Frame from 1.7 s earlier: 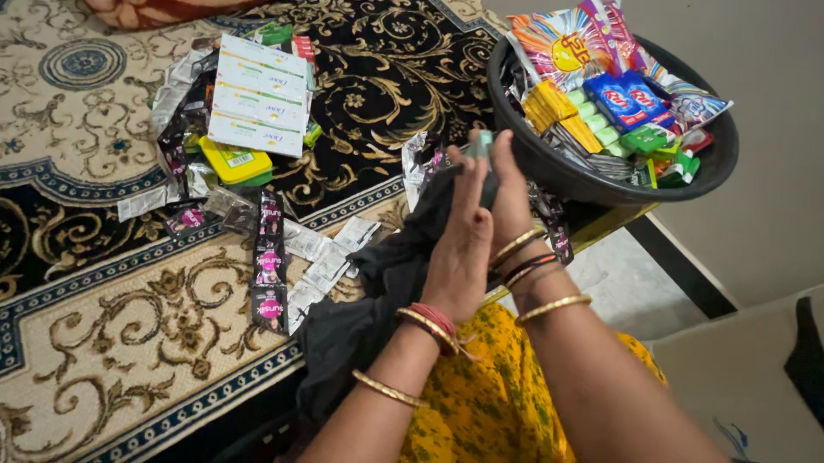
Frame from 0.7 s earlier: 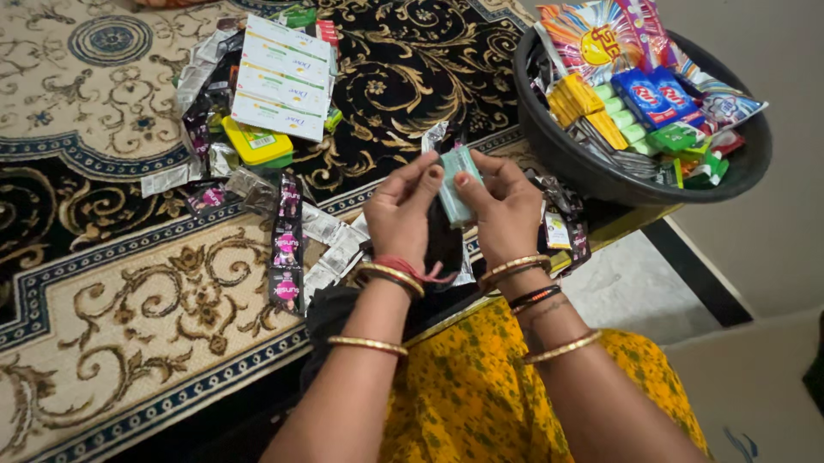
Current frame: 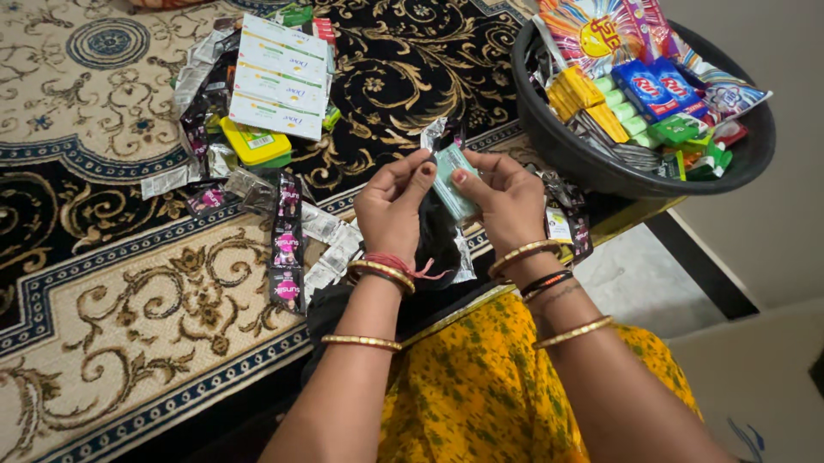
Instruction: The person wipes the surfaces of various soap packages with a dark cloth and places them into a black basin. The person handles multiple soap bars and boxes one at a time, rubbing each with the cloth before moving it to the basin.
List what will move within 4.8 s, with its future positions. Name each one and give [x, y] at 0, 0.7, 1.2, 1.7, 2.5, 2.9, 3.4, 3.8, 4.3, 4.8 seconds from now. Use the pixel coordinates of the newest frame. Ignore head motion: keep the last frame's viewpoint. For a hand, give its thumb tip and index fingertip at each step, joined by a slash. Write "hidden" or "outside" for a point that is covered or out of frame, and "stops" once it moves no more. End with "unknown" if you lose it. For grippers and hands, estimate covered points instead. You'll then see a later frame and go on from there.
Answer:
teal patterned soap pack: [456, 181] [480, 179] [480, 189] [461, 183] [470, 188] [478, 166] [483, 184] [487, 189] [509, 186] [472, 197]
dark cloth: [435, 247] [352, 304] [344, 306] [330, 313] [336, 308] [432, 248] [341, 308] [340, 308] [356, 298] [338, 306]
left hand: [430, 168]/[423, 154] [471, 188]/[474, 170] [464, 185]/[460, 173] [436, 176]/[433, 166] [460, 178]/[460, 165] [440, 182]/[440, 174] [467, 187]/[464, 178] [472, 188]/[473, 180] [500, 212]/[505, 194] [466, 174]/[460, 156]
right hand: [456, 173]/[459, 154] [476, 182]/[485, 165] [471, 185]/[482, 179] [456, 196]/[475, 179] [488, 178]/[483, 164] [483, 163]/[499, 149] [472, 178]/[467, 162] [464, 184]/[461, 167] [557, 139]/[482, 141] [543, 129]/[453, 122]

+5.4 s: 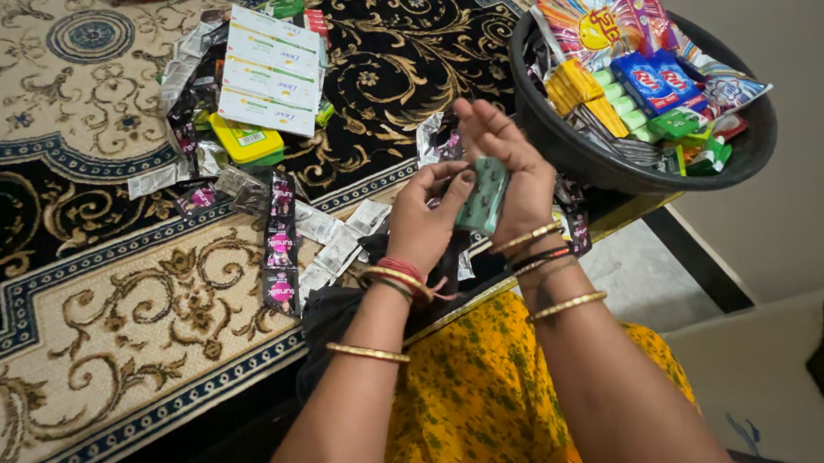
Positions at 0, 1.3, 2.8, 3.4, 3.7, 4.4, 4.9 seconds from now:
teal patterned soap pack: [482, 195] [478, 153] [539, 152] [729, 159] [733, 141] [635, 106] [615, 74]
dark cloth: [341, 309] [449, 237] [436, 245] [405, 244] stops
left hand: [471, 178]/[466, 168] [449, 169]/[442, 154] [432, 204]/[426, 185] [598, 156]/[601, 134] [632, 137]/[632, 114] [625, 125]/[629, 97] [619, 119]/[617, 72]
right hand: [492, 140]/[476, 104] [500, 134]/[493, 147] [568, 140]/[569, 150] [744, 167]/[758, 157] [745, 151]/[766, 135] [632, 147]/[654, 112] [631, 149]/[654, 109]

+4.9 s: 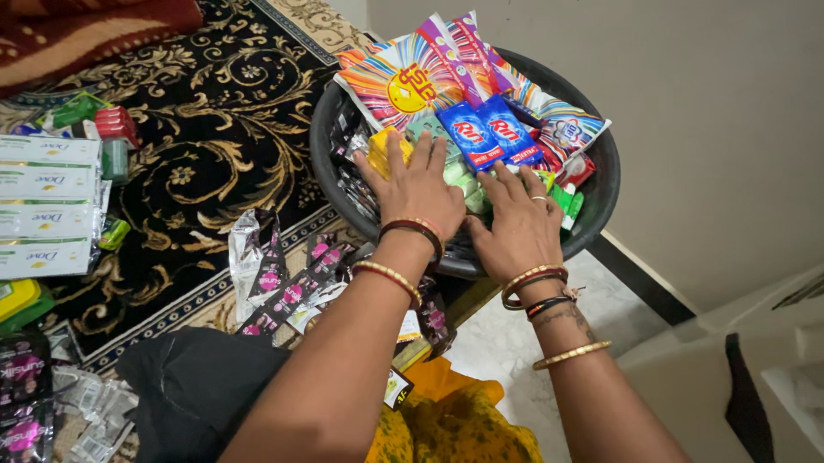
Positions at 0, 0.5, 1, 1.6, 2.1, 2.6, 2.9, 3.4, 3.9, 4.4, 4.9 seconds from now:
dark cloth: [200, 386] [200, 386] [200, 386] [200, 386] [200, 386] [200, 386] [200, 386] [224, 437] [180, 388] [130, 416] [119, 455]
white Dove sachet strip: [46, 206] [46, 206] [46, 206] [73, 179] [150, 166] stops
green and white soap bar: hidden hidden hidden hidden hidden [90, 226] [140, 256] [254, 326] [255, 359] [249, 274] [222, 290]
small lime green soap bar: [113, 234] [113, 234] hidden hidden hidden [154, 218] [196, 280] [114, 345] outside stops
left hand: [450, 189]/[437, 138] [426, 210]/[415, 172] [162, 241]/[135, 205] [143, 257]/[84, 229] [153, 218]/[115, 188] [181, 233]/[158, 201] [202, 310]/[204, 253] [174, 329]/[178, 296] [176, 446]/[169, 398] outside/[164, 347] [112, 458]/[146, 328]
right hand: [469, 223]/[483, 174] [461, 224]/[497, 176] [364, 269]/[388, 204] [229, 344]/[243, 283] [224, 344]/[232, 283] [222, 342]/[231, 282] [224, 339]/[236, 281] [247, 299]/[236, 306] [264, 331]/[212, 345] [267, 289]/[233, 291] [247, 302]/[224, 289]

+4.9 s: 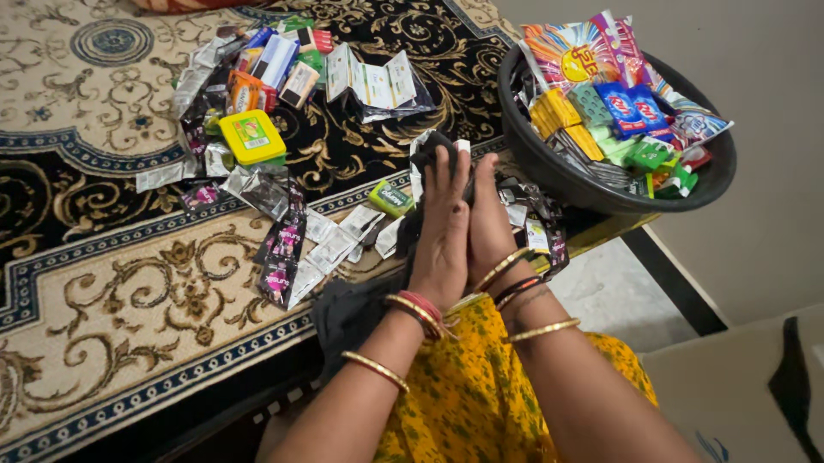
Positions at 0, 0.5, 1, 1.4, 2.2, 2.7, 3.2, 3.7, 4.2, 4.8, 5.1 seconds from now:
dark cloth: [418, 225] [404, 223] [342, 298] [340, 298] [329, 309] [335, 312] [330, 310] [332, 309] [405, 236] [375, 247] [375, 247]
green and white soap bar: [463, 154] [430, 209] [426, 198] [422, 189] [437, 213] [456, 195] [443, 194] [443, 192] [518, 184] [671, 181] [613, 180]
left hand: [463, 202]/[461, 149] [380, 171]/[397, 158] [387, 173]/[443, 161] [368, 174]/[445, 171] [419, 178]/[435, 155] [446, 194]/[439, 163] [416, 180]/[416, 169] [447, 193]/[442, 172] [397, 186]/[395, 164] [585, 179]/[589, 165] [593, 181]/[589, 173]
right hand: [496, 159]/[449, 160] [447, 189]/[434, 180] [425, 176]/[428, 145] [418, 191]/[430, 154] [436, 204]/[430, 198] [454, 185]/[462, 182] [453, 184]/[445, 179] [457, 184]/[452, 180] [541, 181]/[535, 182] [690, 186]/[700, 163] [648, 176]/[650, 156]

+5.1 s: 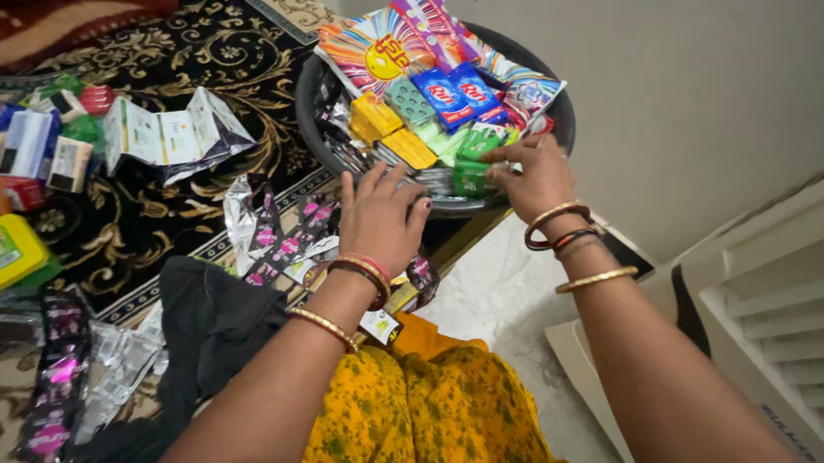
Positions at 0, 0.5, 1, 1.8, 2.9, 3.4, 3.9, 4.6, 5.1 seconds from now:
dark cloth: [212, 328] [212, 328] [212, 328] [212, 328] [256, 325] [269, 300] [283, 305] [222, 305] [159, 290]
green and white soap bar: [479, 177] [475, 180] [507, 172] stops
yellow dish soap tub: [15, 252] [15, 252] [15, 252] [17, 244] [357, 289] hidden hidden [226, 333] [166, 335]
black and pink Sunsilk sachet strip: [59, 373] [59, 373] [62, 338] [105, 366] stops
left hand: [425, 204]/[423, 194] [361, 231]/[349, 184] [117, 336]/[14, 326] [92, 247]/[34, 227] [248, 348]/[256, 320] [310, 327]/[305, 287] [305, 334]/[309, 286] [213, 313]/[182, 256] [95, 300]/[159, 265]
right hand: [492, 176]/[487, 154] [453, 201]/[453, 175] [250, 321]/[234, 292] [207, 341]/[199, 263] [357, 265]/[355, 256] [291, 353]/[301, 272] [291, 361]/[276, 301] [236, 406]/[213, 273] [174, 366]/[201, 287]

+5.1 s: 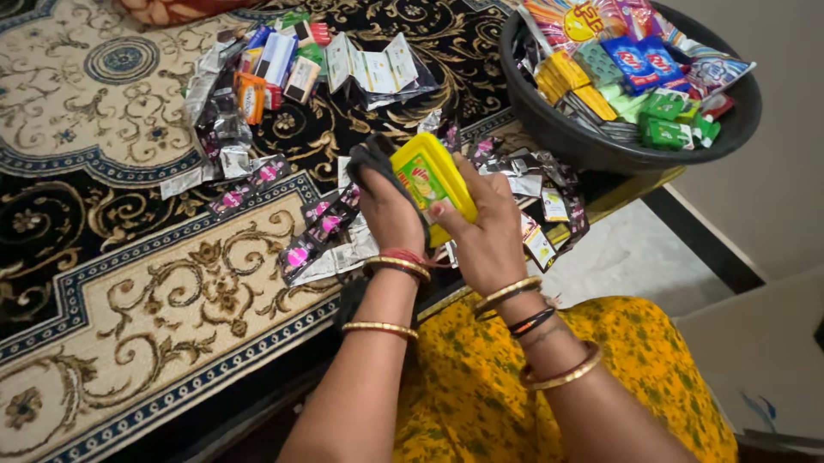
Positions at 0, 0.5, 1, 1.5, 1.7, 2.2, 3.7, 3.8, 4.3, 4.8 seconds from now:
dark cloth: [380, 174] [430, 187] [433, 215] [433, 192] [450, 188] [394, 175] [429, 159] [424, 154] [420, 170] [399, 239]
yellow dish soap tub: [431, 186] [462, 159] [479, 206] [471, 161] [486, 180] [449, 194] [448, 204] [436, 197] [437, 156] [402, 200]
left hand: [362, 162]/[388, 153] [430, 168]/[405, 154] [436, 163]/[444, 163] [430, 162]/[435, 156] [456, 165]/[455, 151] [378, 163]/[405, 184] [437, 155]/[437, 135] [414, 149]/[429, 143] [431, 156]/[438, 139] [339, 157]/[366, 140]
right hand: [434, 210]/[457, 158] [467, 171]/[488, 151] [477, 208]/[475, 187] [468, 156]/[486, 144] [477, 168]/[493, 147] [439, 220]/[476, 191] [466, 179]/[454, 154] [448, 188]/[446, 160] [444, 162]/[450, 152] [404, 182]/[387, 167]

